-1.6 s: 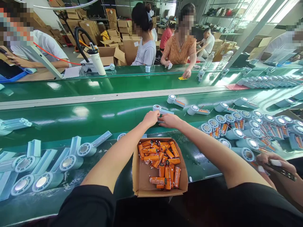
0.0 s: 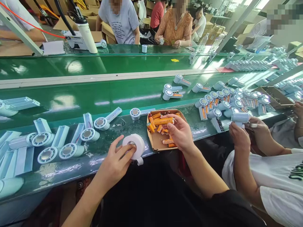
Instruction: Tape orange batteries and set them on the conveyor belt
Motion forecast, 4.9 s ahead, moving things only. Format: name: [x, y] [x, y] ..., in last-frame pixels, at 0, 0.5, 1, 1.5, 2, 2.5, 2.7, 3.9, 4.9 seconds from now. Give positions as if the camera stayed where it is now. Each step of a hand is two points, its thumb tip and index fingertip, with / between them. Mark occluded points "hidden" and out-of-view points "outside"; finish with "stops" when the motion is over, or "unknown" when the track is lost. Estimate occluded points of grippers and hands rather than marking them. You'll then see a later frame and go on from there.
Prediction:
white tape roll: [134, 146] [139, 147] [138, 147] [140, 144] [130, 143] [122, 143] [119, 142] [119, 142] [127, 146]
orange battery: [163, 120] [160, 133] [152, 141] [159, 130] [207, 121] [212, 110] [188, 93] hidden [169, 98]
light blue fan housing: [171, 88] [171, 88] [171, 88] [171, 88] [171, 88] [179, 83] [151, 94] [154, 91] [165, 92]
left hand: [129, 154]/[137, 150] [131, 155]/[142, 151] [128, 153]/[139, 151] [141, 154]/[147, 150] [138, 124]/[141, 119] [175, 88]/[172, 88] [149, 96]/[148, 97] [151, 94]/[152, 90] [122, 154]/[130, 150]
right hand: [168, 123]/[166, 118] [162, 140]/[166, 130] [154, 149]/[154, 136] [157, 130]/[157, 123] [202, 126]/[206, 118] [207, 120]/[208, 116] [183, 99]/[184, 91] [156, 98]/[157, 100] [155, 133]/[152, 124]

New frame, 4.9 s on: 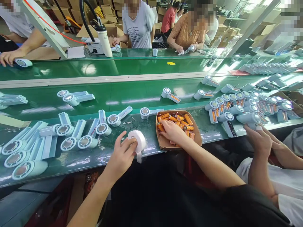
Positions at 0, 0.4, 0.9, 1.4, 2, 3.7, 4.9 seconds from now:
white tape roll: [136, 141] [142, 142] [144, 140] [128, 140] [130, 145] [130, 145] [131, 143]
orange battery: [161, 127] [160, 135] [162, 135] [169, 108] [174, 90] [162, 99] [178, 100]
light blue fan housing: hidden hidden hidden hidden [152, 94] [157, 96] [173, 98]
left hand: [131, 149]/[139, 145] [132, 150]/[146, 144] [138, 147]/[147, 142] [134, 146]/[135, 138] [146, 102]/[148, 104] [159, 98]/[157, 95] [127, 150]/[132, 146]
right hand: [163, 132]/[159, 123] [162, 143]/[155, 131] [157, 144]/[153, 134] unknown

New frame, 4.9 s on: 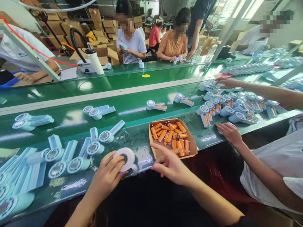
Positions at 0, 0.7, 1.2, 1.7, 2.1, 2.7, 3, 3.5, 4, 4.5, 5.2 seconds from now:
white tape roll: [124, 159] [131, 155] [139, 156] [140, 164] [142, 164] [140, 158] [144, 158] [126, 162] [122, 162] stops
orange battery: hidden hidden [163, 130] [145, 154] [144, 155] [144, 156] [151, 152] [140, 169] [139, 186] [148, 188] [142, 99]
light blue fan housing: hidden [101, 119] [101, 119] [101, 119] [101, 119] [101, 119] [101, 119] [101, 119] [101, 119] [101, 119] [133, 110]
left hand: [121, 167]/[126, 162] [127, 163]/[132, 158] [135, 167]/[140, 160] [130, 174]/[141, 169] [129, 175]/[141, 172] [130, 171]/[141, 170] [145, 168]/[150, 161] [130, 171]/[135, 156] [137, 176]/[139, 169] [149, 160]/[152, 156] [131, 115]/[134, 117]
right hand: [151, 168]/[147, 152] [159, 137]/[160, 139] [164, 129]/[164, 129] [158, 151]/[163, 150] [158, 157]/[161, 156] [147, 163]/[146, 151] [155, 149]/[159, 141] [141, 181]/[138, 161] [142, 195]/[136, 175] [149, 188]/[142, 173] [145, 109]/[145, 104]

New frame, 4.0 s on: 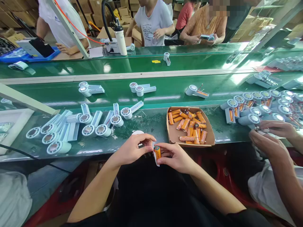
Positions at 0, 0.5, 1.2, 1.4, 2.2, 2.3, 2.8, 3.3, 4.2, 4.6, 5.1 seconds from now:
white tape roll: [138, 136] [138, 136] [138, 136] [138, 136] [138, 136] [138, 136] [138, 136] [137, 143] [147, 128] [149, 131] [151, 137]
orange battery: [158, 153] [164, 156] [167, 90] [162, 92] [174, 91] [176, 90] [186, 89] stops
orange battery: hidden hidden hidden hidden hidden hidden hidden hidden [169, 114] [173, 117] [165, 132]
light blue fan housing: [144, 90] [144, 90] [152, 92] [154, 91] [156, 91] [157, 90] [161, 88] [173, 87] stops
left hand: [153, 147]/[155, 143] [167, 136]/[170, 134] [148, 99]/[150, 101] [152, 97]/[153, 99] [158, 93]/[158, 94] [160, 94]/[158, 94] [161, 91]/[163, 89] [133, 148]/[139, 138] [144, 135]/[148, 132] [142, 136]/[151, 133] [144, 140]/[151, 140]
right hand: [156, 164]/[151, 148] [163, 159]/[156, 148] [166, 92]/[166, 87] [160, 93]/[159, 91] [159, 101]/[159, 100] [157, 100]/[159, 99] [182, 84]/[180, 90] [169, 147]/[163, 144] [168, 118]/[167, 115] [170, 117]/[168, 111] [166, 133]/[159, 124]

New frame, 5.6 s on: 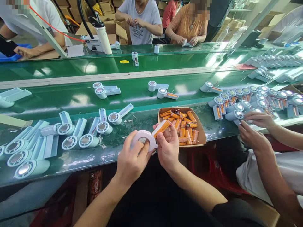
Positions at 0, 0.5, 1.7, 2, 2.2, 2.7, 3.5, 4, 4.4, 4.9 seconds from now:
white tape roll: [143, 143] [122, 138] [151, 131] [151, 131] [151, 131] [151, 131] [151, 131] [151, 130] [144, 134] [123, 146]
orange battery: [161, 129] [209, 97] [153, 82] [147, 85] [145, 89] [147, 94] [157, 94] [168, 91] stops
light blue fan housing: [157, 86] [157, 86] [142, 92] [142, 92] [142, 92] [145, 94] [152, 92] [162, 89] stops
left hand: [148, 145]/[148, 141] [124, 145]/[126, 137] [141, 98]/[140, 100] [145, 92]/[145, 95] [149, 94]/[146, 93] [151, 94]/[149, 93] [154, 93]/[151, 92] [146, 134]/[149, 127] [137, 142]/[142, 138] [112, 153]/[126, 148]
right hand: [156, 134]/[164, 124] [200, 112]/[209, 102] [152, 93]/[151, 87] [150, 96]/[147, 92] [150, 99]/[148, 97] [149, 100]/[147, 98] [155, 98]/[158, 98] [179, 105]/[178, 110] [160, 140]/[158, 138] [159, 156]/[158, 161]

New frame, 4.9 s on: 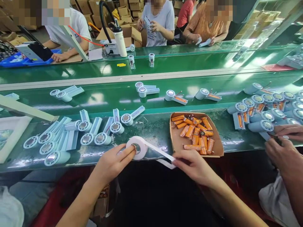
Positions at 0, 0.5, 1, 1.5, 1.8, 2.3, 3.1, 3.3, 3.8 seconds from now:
white tape roll: [136, 148] [110, 132] [161, 146] [155, 146] [160, 149] [160, 152] [165, 152] [148, 137] [149, 136]
orange battery: hidden hidden [181, 120] [187, 133] [180, 141] [175, 148] [280, 115] [274, 140] [232, 120]
left hand: [125, 152]/[139, 149] [118, 147]/[115, 135] [154, 155]/[161, 149] [149, 153]/[156, 149] [149, 153]/[157, 153] [151, 156]/[158, 152] [159, 157]/[161, 150] [150, 127]/[151, 127] [163, 99]/[167, 97]
right hand: [171, 162]/[171, 167] [183, 131]/[182, 130] [185, 130]/[178, 128] [185, 128]/[178, 124] [175, 145]/[167, 130] [176, 148]/[163, 141] [268, 117]/[262, 115] [279, 136]/[283, 133] [234, 120]/[233, 112]

